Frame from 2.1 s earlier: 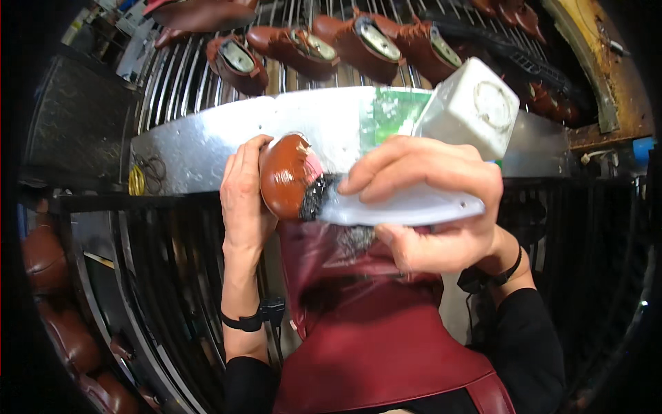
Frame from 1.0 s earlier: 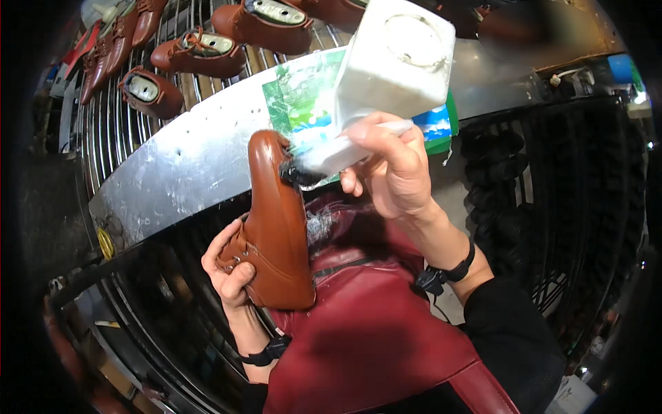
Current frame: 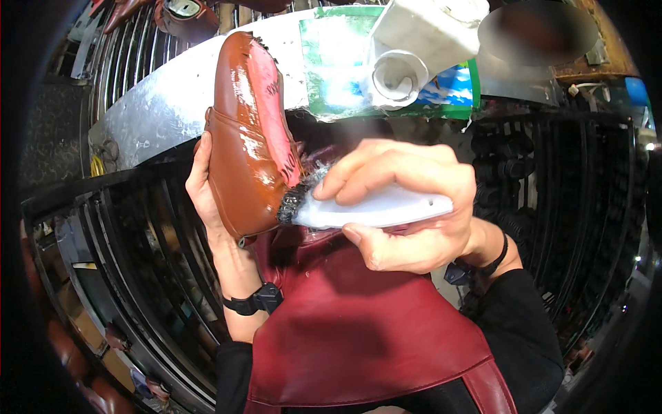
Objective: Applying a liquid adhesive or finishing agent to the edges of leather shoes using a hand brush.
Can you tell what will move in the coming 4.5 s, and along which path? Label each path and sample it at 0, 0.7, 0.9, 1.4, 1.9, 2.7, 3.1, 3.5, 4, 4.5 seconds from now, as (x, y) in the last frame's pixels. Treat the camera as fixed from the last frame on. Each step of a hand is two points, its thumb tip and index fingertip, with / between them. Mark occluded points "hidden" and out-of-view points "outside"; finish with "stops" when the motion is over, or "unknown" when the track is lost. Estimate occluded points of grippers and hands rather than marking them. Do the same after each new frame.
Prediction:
white-handled brush with black bristles: (364, 208) (294, 125) (335, 85) (334, 74) (319, 86) (417, 87) (414, 90) (332, 105) (275, 61) (318, 253)
brown leather shoe: (251, 145) (202, 128) (135, 57) (109, 57) (128, 44) (165, 24) stops
brown leather shoe: hidden hidden hidden hidden hidden (173, 297) (203, 170) (248, 159) (244, 167) (243, 161)
left hand: (210, 137)/(230, 117) (176, 145)/(185, 121) (120, 81)/(123, 76) (137, 55)/(115, 76) outside (181, 285)/(150, 252) (177, 201)/(141, 184) (247, 170)/(236, 169) (243, 176)/(233, 171) (242, 159)/(224, 146)
right hand: (357, 228)/(346, 202) (318, 101)/(308, 117) (354, 70)/(340, 85) (358, 54)/(349, 66) (332, 70)/(324, 74) (413, 80)/(419, 78) (408, 82)/(411, 85) (345, 90)/(338, 93) (269, 49)/(269, 62) (325, 264)/(316, 252)

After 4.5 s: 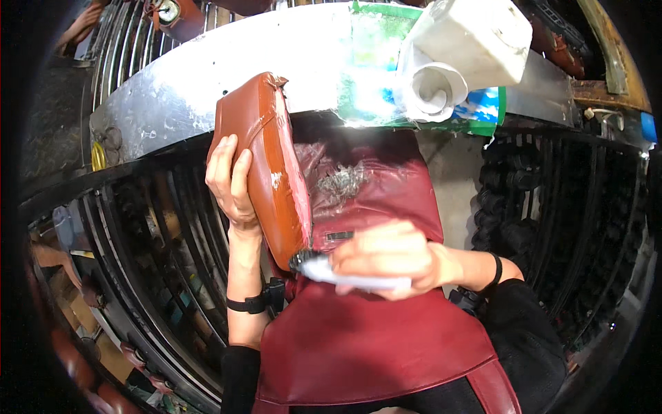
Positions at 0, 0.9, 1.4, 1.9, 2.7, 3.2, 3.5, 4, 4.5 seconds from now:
white-handled brush with black bristles: (346, 273) (387, 108) (444, 96) (440, 99) (383, 217) (430, 149) (410, 68) (344, 93) (363, 84)
brown leather shoe: (264, 166) (248, 101) (220, 68) (303, 174) (278, 154) (256, 123) (261, 120) (168, 73) (155, 29)
left hand: (262, 162)/(245, 150) (240, 103)/(230, 47) (204, 114)/(180, 77) (260, 203)/(257, 160) (231, 149)/(245, 123) (223, 117)/(239, 95) (286, 118)/(275, 82) (126, 78)/(129, 65) (157, 5)/(141, 15)
right hand: (352, 284)/(346, 273) (389, 149)/(358, 85) (448, 88)/(443, 90) (470, 84)/(452, 89) (369, 225)/(371, 222) (429, 180)/(391, 131) (409, 81)/(373, 49) (368, 76)/(349, 88) (388, 71)/(373, 84)

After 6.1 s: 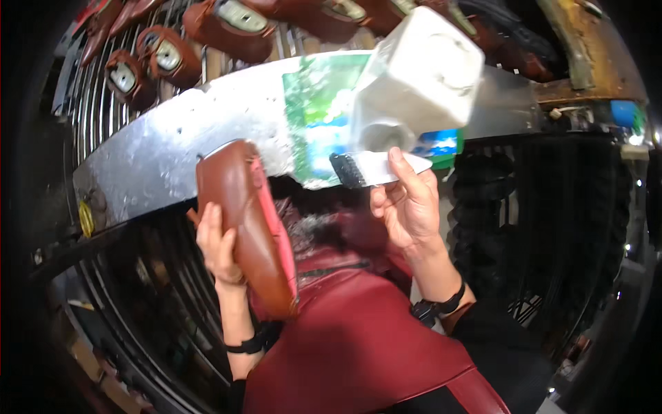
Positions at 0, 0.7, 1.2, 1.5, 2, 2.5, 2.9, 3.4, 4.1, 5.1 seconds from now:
white-handled brush with black bristles: (378, 168) (284, 150) (329, 325) (336, 286) (341, 273) (399, 155) (396, 163) (338, 255) (351, 291) (336, 165)
brown leather shoe: (248, 223) (247, 228) (247, 229) (249, 224) (232, 186) (191, 129) (264, 217) (259, 211) (240, 207) (110, 93)
left hand: (236, 233)/(226, 229) (237, 231)/(229, 228) (240, 225)/(224, 218) (248, 221)/(224, 201) (226, 190)/(192, 140) (199, 195)/(165, 136) (238, 259)/(226, 208) (222, 237)/(236, 192) (197, 206)/(218, 184) (102, 78)/(89, 91)
right hand: (392, 152)/(377, 163) (278, 136)/(280, 144) (326, 325)/(317, 319) (331, 290)/(330, 284) (339, 293)/(320, 269) (390, 153)/(389, 146) (416, 143)/(400, 152) (336, 263)/(334, 256) (343, 303)/(336, 287) (359, 145)/(340, 158)

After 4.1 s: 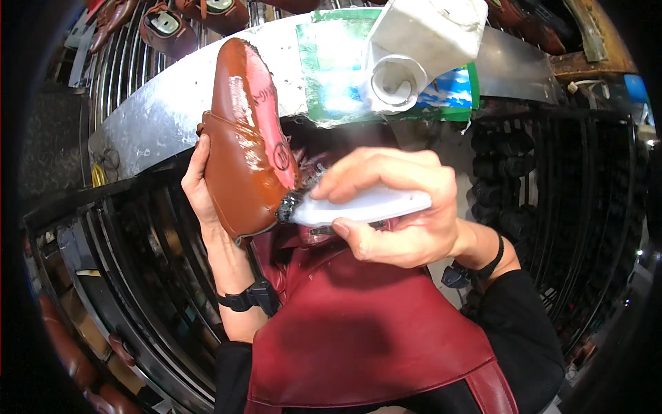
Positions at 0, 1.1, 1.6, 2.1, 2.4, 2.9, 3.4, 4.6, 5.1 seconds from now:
white-handled brush with black bristles: (354, 206) (342, 89) (343, 96) (432, 104) (415, 96) (334, 114) (293, 83) (346, 85) (413, 81)
brown leather shoe: (246, 145) (127, 60) (145, 36) stops
brown leather shoe: hidden hidden hidden hidden (144, 197) (253, 161) (246, 168) (237, 99) (206, 80)
left hand: (203, 139)/(226, 119) (120, 48)/(106, 62) unknown
right hand: (344, 224)/(336, 198) (365, 68)/(347, 84) (368, 77)/(357, 88) (440, 95)/(430, 93) (403, 92)/(410, 89) (348, 96)/(340, 102) (289, 77)/(289, 84) (344, 119)/(317, 69) (407, 72)/(406, 74)

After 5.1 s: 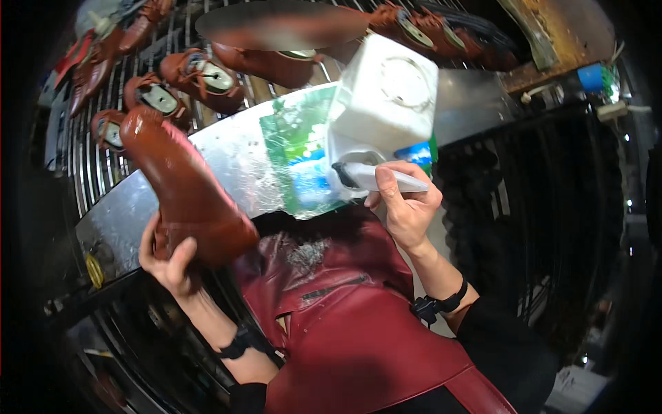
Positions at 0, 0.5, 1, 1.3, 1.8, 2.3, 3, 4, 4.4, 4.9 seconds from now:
white-handled brush with black bristles: (379, 178) (355, 182) (339, 313) (338, 298) (353, 268) (348, 261) (387, 208) hidden hidden hidden
brown leather shoe: (191, 191) (271, 264) (258, 255) (248, 245) (234, 222) (217, 223) (205, 234) (147, 101) hidden hidden
left hand: (189, 241)/(162, 207) (247, 295)/(237, 260) (228, 272)/(238, 246) (213, 255)/(218, 235) (194, 231)/(212, 208) (247, 236)/(203, 208) (184, 262)/(174, 239) (157, 74)/(159, 61) (486, 210)/(492, 211) (497, 285)/(488, 286)
right hand: (373, 172)/(371, 170) (374, 165)/(363, 171) (332, 318)/(334, 308) (333, 308)/(333, 298) (345, 286)/(327, 269) (351, 273)/(312, 264) (385, 212)/(379, 208) (422, 351)/(420, 352) (427, 318)/(423, 316) (486, 282)/(481, 274)

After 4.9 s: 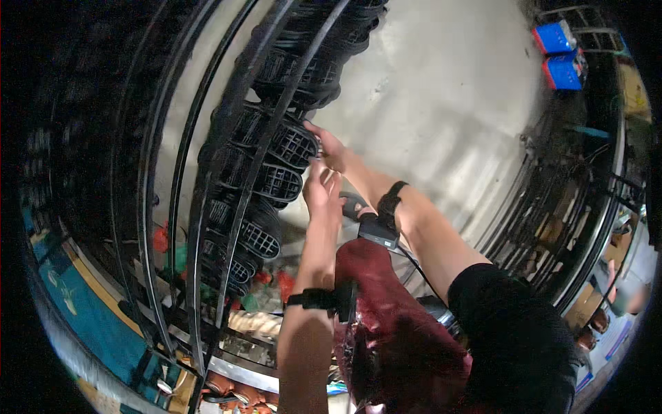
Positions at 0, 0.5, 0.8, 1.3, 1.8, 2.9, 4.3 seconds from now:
stack of black rubber soles: (284, 145) (320, 152) (338, 269) (250, 392) (281, 397) (278, 391) (278, 379)
stack of black rubber soles: hidden (341, 134) (368, 238) (297, 372) (225, 392) (232, 365) (227, 353)
left hand: (313, 160)/(324, 162) (351, 168)/(356, 160) (365, 315)/(370, 293) (275, 401)/(261, 388) (293, 400)/(304, 394) (287, 395)/(301, 396) (296, 380)/(303, 384)
right hand: (310, 124)/(304, 134) (355, 137)/(347, 140) (405, 252)/(416, 223) (326, 369)/(299, 356) (264, 396)/(247, 393) (244, 383)/(207, 365) (253, 373)/(235, 353)

